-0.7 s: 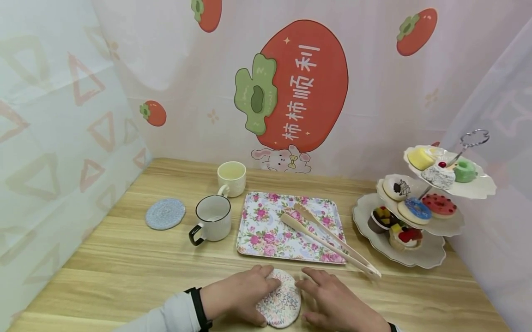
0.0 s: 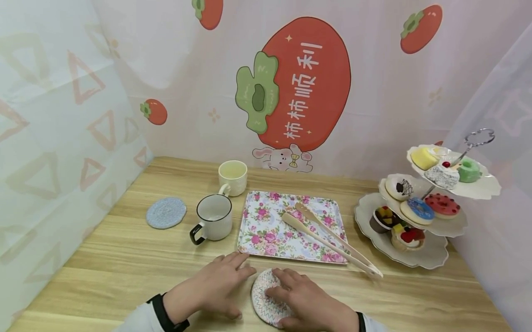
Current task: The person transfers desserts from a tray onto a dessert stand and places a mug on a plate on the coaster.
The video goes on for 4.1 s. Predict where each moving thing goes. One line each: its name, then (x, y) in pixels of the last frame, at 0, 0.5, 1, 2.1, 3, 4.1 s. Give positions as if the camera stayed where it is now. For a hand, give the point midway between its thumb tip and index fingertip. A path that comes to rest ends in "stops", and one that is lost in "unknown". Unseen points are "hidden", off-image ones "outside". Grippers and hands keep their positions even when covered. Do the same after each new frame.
white speckled woven coaster: (275, 298) (276, 299) (293, 298) (336, 303) (382, 311) (434, 304)
left hand: (245, 294) (235, 296) (231, 292) unknown
right hand: (266, 312) (259, 314) (274, 313) (317, 306) (362, 310) (415, 293)

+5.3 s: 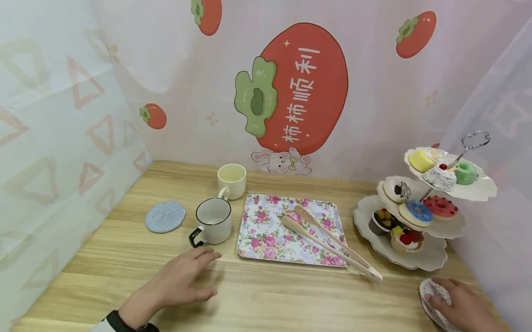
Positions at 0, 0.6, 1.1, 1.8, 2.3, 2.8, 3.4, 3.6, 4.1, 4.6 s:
white mug with black rim and handle: (214, 221) (214, 221) (214, 220) (214, 220) (213, 220) (214, 220) (219, 224) (223, 223) (238, 237) (259, 252)
left hand: (213, 273) (205, 231) (201, 224) (203, 222) (201, 220) (201, 219) (207, 222) (212, 223) (227, 237) (245, 250)
right hand: (424, 292) (386, 277) (353, 278) (337, 280) (334, 283) (335, 283) (334, 279) (333, 274) (327, 274) (315, 276)

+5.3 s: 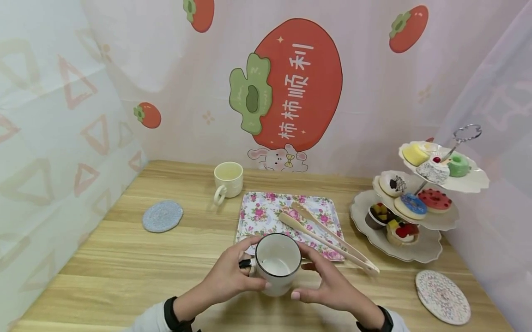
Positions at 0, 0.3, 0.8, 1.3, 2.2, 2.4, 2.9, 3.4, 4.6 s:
white mug with black rim and handle: (278, 264) (286, 274) (287, 274) (290, 274) (336, 261) (350, 260) (383, 260) (422, 267) (460, 289)
left hand: (264, 261) (272, 271) (273, 272) (275, 272) (249, 249) (242, 245) (233, 240) (229, 238) (225, 240)
right hand: (289, 268) (284, 274) (286, 274) (287, 274) (337, 261) (351, 261) (385, 263) (419, 268) (461, 296)

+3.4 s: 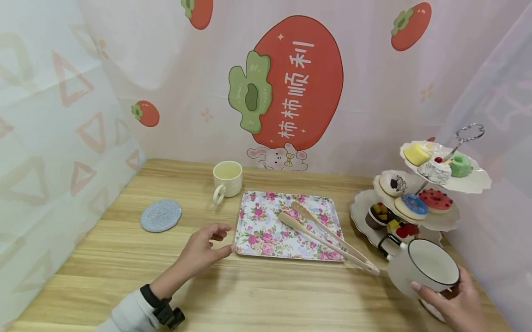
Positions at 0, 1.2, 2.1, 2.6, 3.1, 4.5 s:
white mug with black rim and handle: (423, 268) (461, 290) hidden hidden (476, 297) (476, 297)
left hand: (228, 238) (224, 240) (224, 241) (224, 241) (217, 236) (176, 217)
right hand: (419, 269) (461, 296) unknown

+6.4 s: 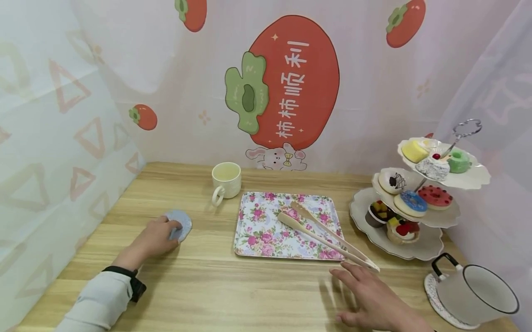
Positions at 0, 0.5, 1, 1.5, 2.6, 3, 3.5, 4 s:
light blue woven coaster: (172, 226) (185, 237) (192, 247) (201, 256) (223, 275) (237, 283) (253, 291) (263, 295)
left hand: (175, 237) (188, 249) (193, 260) (200, 273) (220, 296) (233, 305) (248, 312) (258, 317)
right hand: (330, 295) (330, 293) (330, 293) (329, 293) (324, 296) (320, 297) stops

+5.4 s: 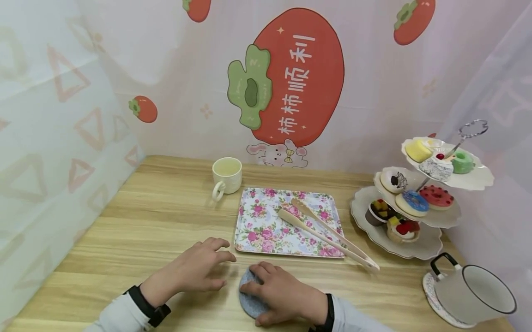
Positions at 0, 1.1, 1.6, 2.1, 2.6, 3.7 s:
light blue woven coaster: (263, 292) (288, 297) (307, 296) (328, 297) (349, 299) (386, 297)
right hand: (243, 308) (270, 307) (291, 303) (313, 302) (336, 304) (372, 297)

